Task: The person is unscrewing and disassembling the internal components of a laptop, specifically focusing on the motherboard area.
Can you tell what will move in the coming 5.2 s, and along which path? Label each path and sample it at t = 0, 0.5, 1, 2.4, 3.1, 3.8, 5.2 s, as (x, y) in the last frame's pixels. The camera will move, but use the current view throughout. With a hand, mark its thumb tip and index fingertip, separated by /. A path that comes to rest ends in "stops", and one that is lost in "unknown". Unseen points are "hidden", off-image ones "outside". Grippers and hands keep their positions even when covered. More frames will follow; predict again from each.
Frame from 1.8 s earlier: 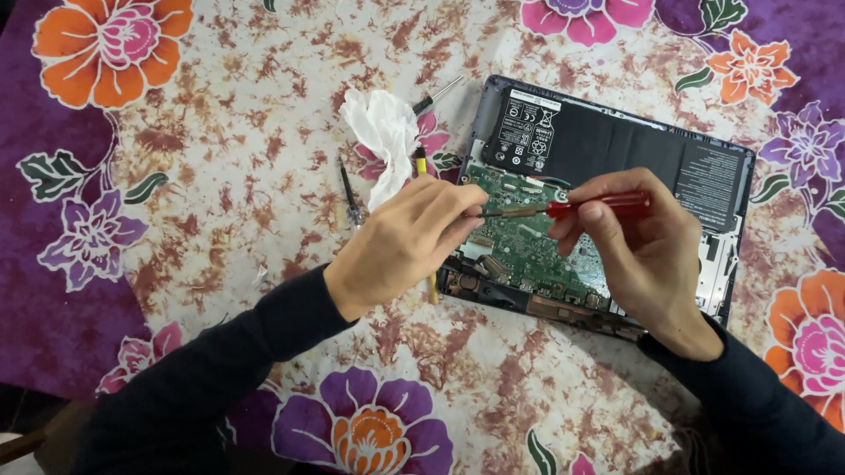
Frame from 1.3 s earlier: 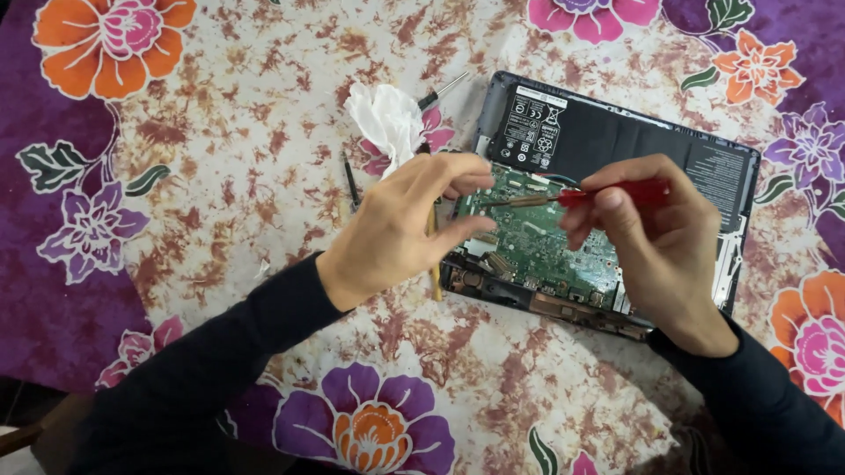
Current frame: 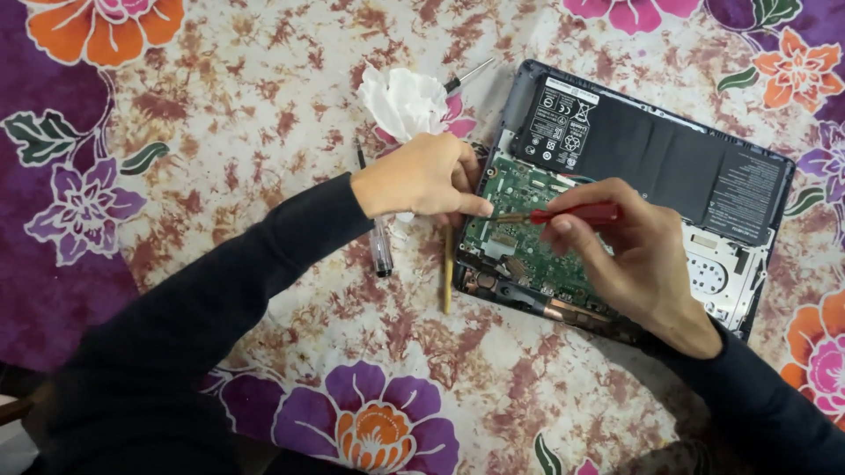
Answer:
red-handled screwdriver: (544, 216) (584, 216) (542, 219) (534, 202) (514, 198) (525, 192) (585, 170)
left hand: (492, 216)/(475, 195) (478, 221)/(475, 187) (476, 216)/(477, 192) (471, 212)/(477, 183) (509, 232)/(504, 216) (510, 222)/(500, 205) (469, 159)/(490, 156)
right hand: (556, 222)/(555, 209) (607, 211)/(596, 207) (553, 221)/(550, 212) (547, 192)/(541, 191) (485, 218)/(515, 211) (489, 198)/(561, 230) (592, 169)/(613, 147)

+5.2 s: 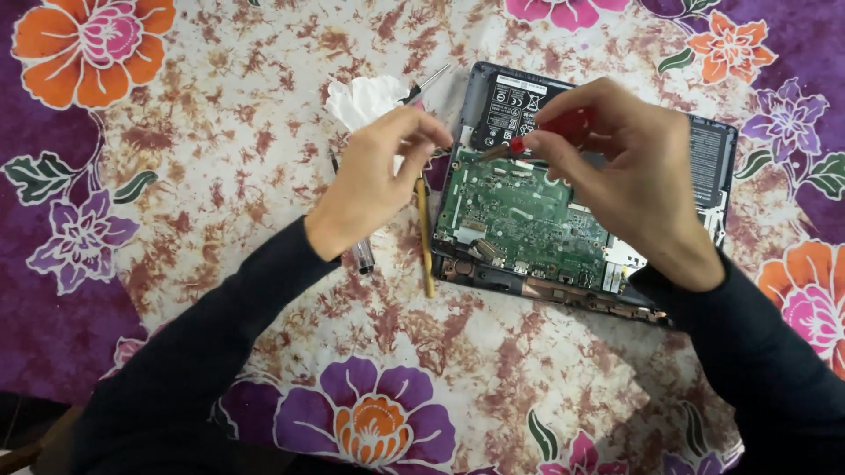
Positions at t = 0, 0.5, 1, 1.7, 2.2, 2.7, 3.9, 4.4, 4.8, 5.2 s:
red-handled screwdriver: (523, 142) (492, 151) (490, 149) (485, 140) (471, 121) (481, 120) (554, 115) (553, 118) (565, 124) (564, 135)
left hand: (428, 151)/(447, 145) (461, 189)/(452, 154) (463, 186)/(452, 159) (462, 185)/(453, 162) (468, 161)/(460, 133) (476, 157)/(468, 133) (477, 217)/(462, 149) (463, 170)/(441, 121) (464, 171)/(456, 136) (469, 289)/(476, 280)
right hand: (529, 142)/(543, 120) (487, 156)/(499, 146) (483, 155)/(497, 145) (463, 143)/(496, 139) (447, 106)/(491, 130) (461, 136)/(493, 128) (587, 91)/(562, 106) (586, 90)/(559, 106) (595, 98)/(577, 117) (592, 109)/(577, 127)

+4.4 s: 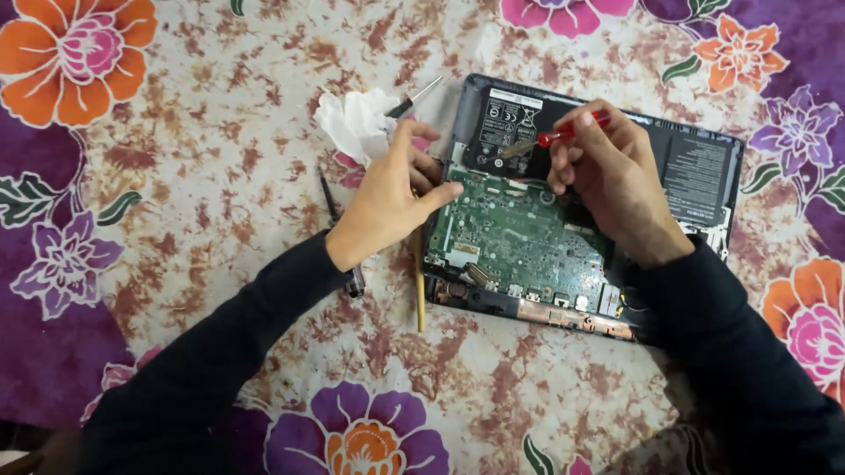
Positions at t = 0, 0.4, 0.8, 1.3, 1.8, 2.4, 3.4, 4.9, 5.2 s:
red-handled screwdriver: (548, 139) (560, 150) (559, 161) (560, 165) (607, 159) (701, 132) (674, 200) (686, 174) (688, 172)
left hand: (455, 190)/(432, 140) (456, 192)/(448, 156) (462, 314)/(469, 304) (444, 351)/(439, 323) (441, 344)/(447, 304) (453, 334)/(486, 265) (600, 332)/(611, 235) (605, 326)/(610, 235) (600, 324)/(610, 236)
right hand: (583, 111)/(555, 126) (591, 125)/(572, 142) (588, 135)/(572, 152) (591, 139)/(576, 155) (642, 131)/(622, 155) (755, 106)/(717, 133) (683, 185)/(699, 194) (667, 157)/(696, 190) (660, 160)/(689, 193)

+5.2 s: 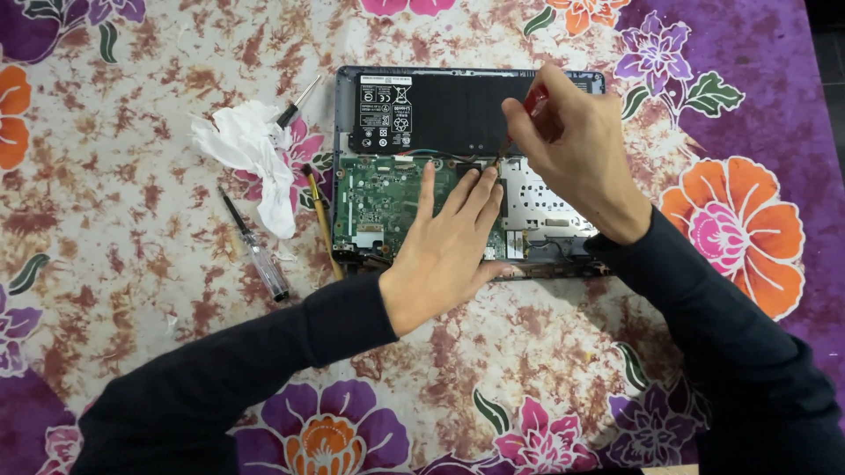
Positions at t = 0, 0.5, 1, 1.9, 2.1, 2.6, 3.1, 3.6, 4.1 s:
red-handled screwdriver: (531, 106) (526, 139) (535, 125) (538, 112) (542, 114) (531, 111) (540, 120) (520, 104) hidden
left hand: (514, 268)/(497, 184) (516, 270)/(497, 187) (487, 173)/(489, 150) (532, 140)/(545, 132) (546, 147)/(547, 117) (539, 147)/(525, 98) (537, 148)/(541, 42) (529, 123)/(535, 41) (544, 133)/(548, 52)
right hand: (506, 101)/(537, 124) (500, 147)/(526, 148) (504, 128)/(538, 140) (538, 123)/(537, 117) (521, 122)/(557, 122) (508, 90)/(562, 129) (523, 130)/(559, 134) (518, 117)/(543, 70) (509, 111)/(545, 113)

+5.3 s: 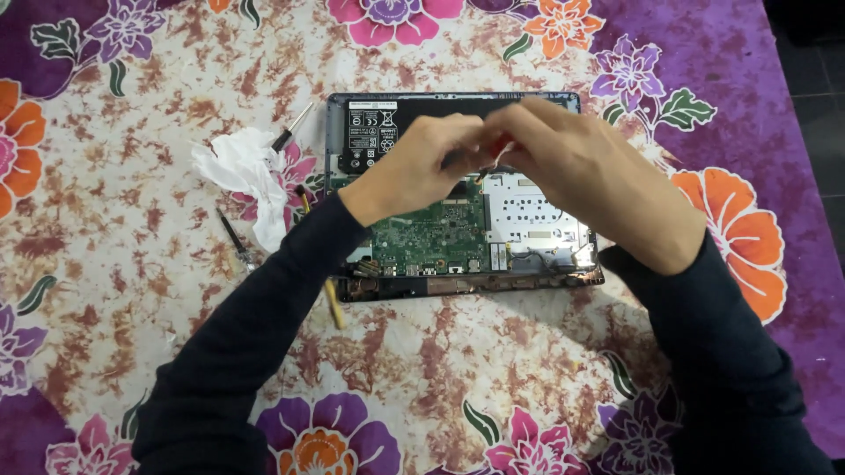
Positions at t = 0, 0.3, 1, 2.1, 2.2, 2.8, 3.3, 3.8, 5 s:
left hand: (488, 157)/(488, 162) (508, 165)/(499, 153) (512, 170)/(520, 117) (508, 163)/(505, 146) (504, 162)/(515, 149) (507, 161)/(507, 119) (507, 168)/(517, 153) (507, 169)/(515, 138) (508, 159)/(514, 90)
right hand: (499, 152)/(490, 137) (490, 155)/(527, 151) (486, 142)/(526, 127) (515, 154)/(494, 130) (513, 152)/(507, 135) (503, 146)/(510, 147) (513, 159)/(514, 146) (519, 159)/(514, 152) (512, 158)/(502, 141)

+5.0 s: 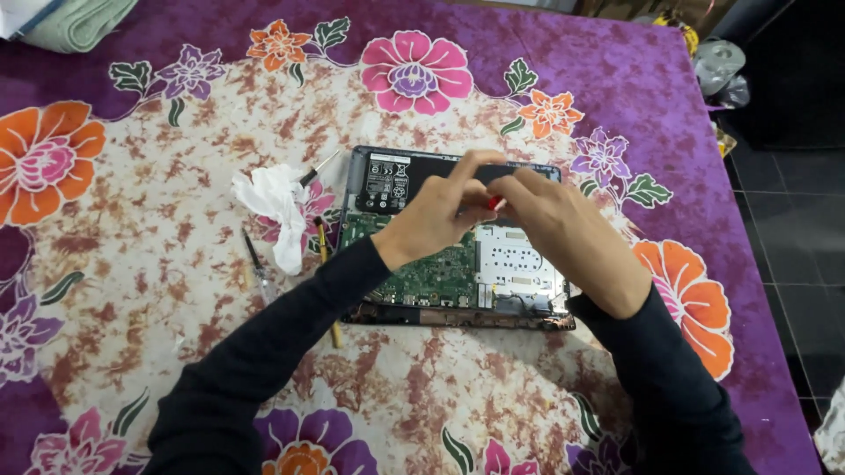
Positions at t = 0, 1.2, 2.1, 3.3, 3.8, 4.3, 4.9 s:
left hand: (500, 213)/(508, 162) (501, 217)/(513, 142) (502, 214)/(515, 152) (490, 211)/(503, 198) (501, 217)/(508, 193) (504, 223)/(493, 205) (498, 214)/(503, 205)
right hand: (503, 212)/(496, 198) (498, 211)/(500, 199) (502, 209)/(506, 190) (497, 212)/(496, 194) (497, 205)/(514, 202) (492, 202)/(529, 206) (485, 214)/(527, 209)

